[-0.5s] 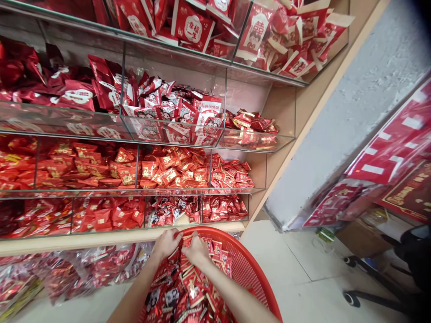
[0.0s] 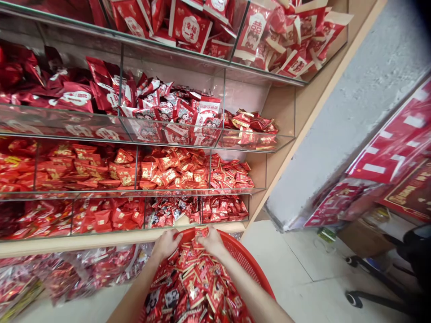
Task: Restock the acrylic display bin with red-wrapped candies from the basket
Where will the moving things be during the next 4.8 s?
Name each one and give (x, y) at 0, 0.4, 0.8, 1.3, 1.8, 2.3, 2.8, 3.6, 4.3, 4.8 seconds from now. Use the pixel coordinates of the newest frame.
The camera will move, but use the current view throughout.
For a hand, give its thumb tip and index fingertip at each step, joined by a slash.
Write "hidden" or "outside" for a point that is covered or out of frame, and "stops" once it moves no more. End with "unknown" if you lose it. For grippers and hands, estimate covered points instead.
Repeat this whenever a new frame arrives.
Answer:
red plastic basket of candies: (205, 292) (205, 291) (205, 289) (205, 290) (209, 290) (209, 290) (209, 285) (209, 281) (208, 269) (206, 261)
first handful of red-wrapped candies: (201, 234) (210, 238) (206, 240) (208, 237) (193, 241) hidden hidden hidden hidden hidden
right hand: (198, 239)/(200, 232) (207, 243)/(209, 236) (204, 247)/(206, 237) (207, 241)/(209, 235) (193, 248)/(195, 229) (186, 254)/(188, 241) (188, 256)/(186, 243) (237, 173)/(242, 168) (218, 158)/(219, 154) (210, 159)/(209, 161)

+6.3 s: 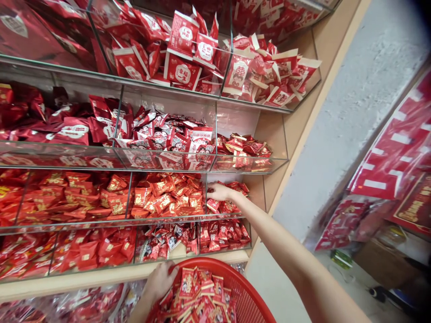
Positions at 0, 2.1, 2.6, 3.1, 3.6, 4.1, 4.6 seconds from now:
red plastic basket of candies: (205, 306) (207, 308) (208, 321) outside outside outside outside
second handful of red-wrapped candies: hidden (224, 192) (218, 195) (219, 198) (229, 211) (196, 320) outside
right hand: (206, 196)/(203, 195) (219, 199)/(227, 190) (213, 202)/(223, 188) (214, 203)/(223, 192) (221, 217)/(219, 209) outside/(184, 305) outside/(178, 311)

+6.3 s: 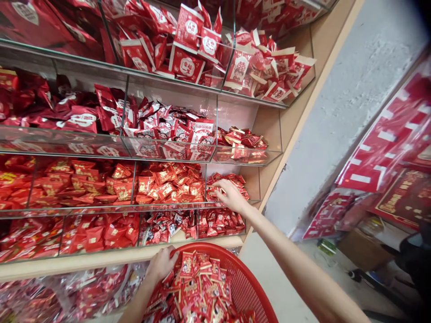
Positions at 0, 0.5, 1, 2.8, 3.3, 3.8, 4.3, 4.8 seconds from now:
red plastic basket of candies: (206, 300) (206, 295) (206, 291) hidden (207, 298) (208, 313) (209, 320) (208, 317)
third handful of red-wrapped candies: hidden hidden hidden (212, 186) (212, 188) (235, 208) (231, 291) (231, 295)
right hand: (216, 191)/(212, 187) (210, 193)/(207, 184) (212, 202)/(207, 196) (216, 198)/(209, 184) (217, 199)/(212, 187) (229, 219)/(229, 208) (235, 309)/(226, 284) (234, 310)/(229, 294)

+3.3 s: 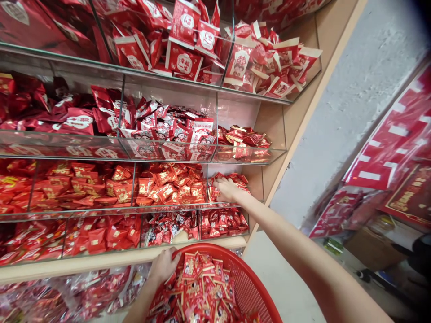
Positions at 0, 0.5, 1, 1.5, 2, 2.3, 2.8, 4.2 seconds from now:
red plastic basket of candies: (210, 300) (211, 316) (212, 322) (212, 320) (210, 318) (210, 318) (211, 307) (210, 295)
third handful of red-wrapped candies: (213, 188) (237, 209) (234, 293) (234, 297) (236, 279) (236, 282) (230, 279) hidden
right hand: (219, 199)/(214, 187) (231, 220)/(231, 209) (239, 312)/(230, 286) (238, 313)/(233, 296) (231, 283)/(235, 267) (236, 291)/(236, 261) (229, 287)/(231, 261) (227, 186)/(235, 182)

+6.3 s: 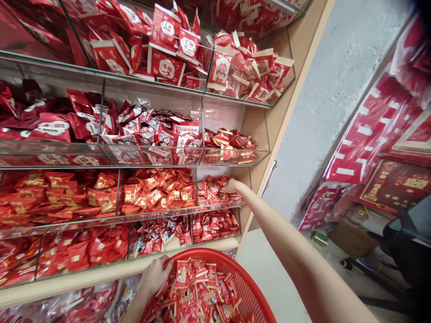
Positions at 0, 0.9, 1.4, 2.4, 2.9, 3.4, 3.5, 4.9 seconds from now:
red plastic basket of candies: (204, 302) (204, 303) (203, 301) (203, 302) (204, 308) (204, 306) (204, 305) (202, 317)
fourth handful of red-wrapped candies: hidden hidden hidden (218, 191) (225, 188) (219, 192) (218, 192) (220, 261)
right hand: (222, 192)/(225, 193) (218, 192)/(231, 186) (221, 195)/(228, 189) (219, 201)/(223, 189) (223, 196)/(231, 185) (220, 201)/(224, 187) (220, 201)/(223, 190) (216, 266)/(217, 264)

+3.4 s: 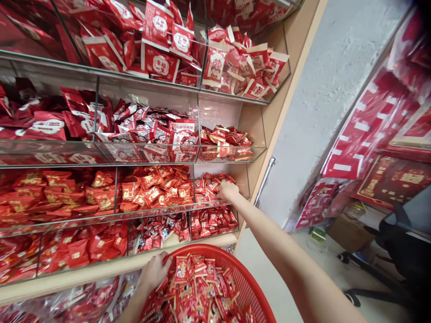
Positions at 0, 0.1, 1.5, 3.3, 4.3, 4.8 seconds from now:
red plastic basket of candies: (203, 299) (203, 299) (201, 310) (202, 313) (203, 301) (201, 288)
fourth handful of red-wrapped candies: (217, 189) (216, 189) (219, 257) (223, 258) hidden hidden
right hand: (218, 198)/(222, 185) (219, 198)/(221, 187) (215, 262)/(216, 259) (220, 261)/(221, 255) (220, 189)/(215, 183) (215, 184)/(208, 184)

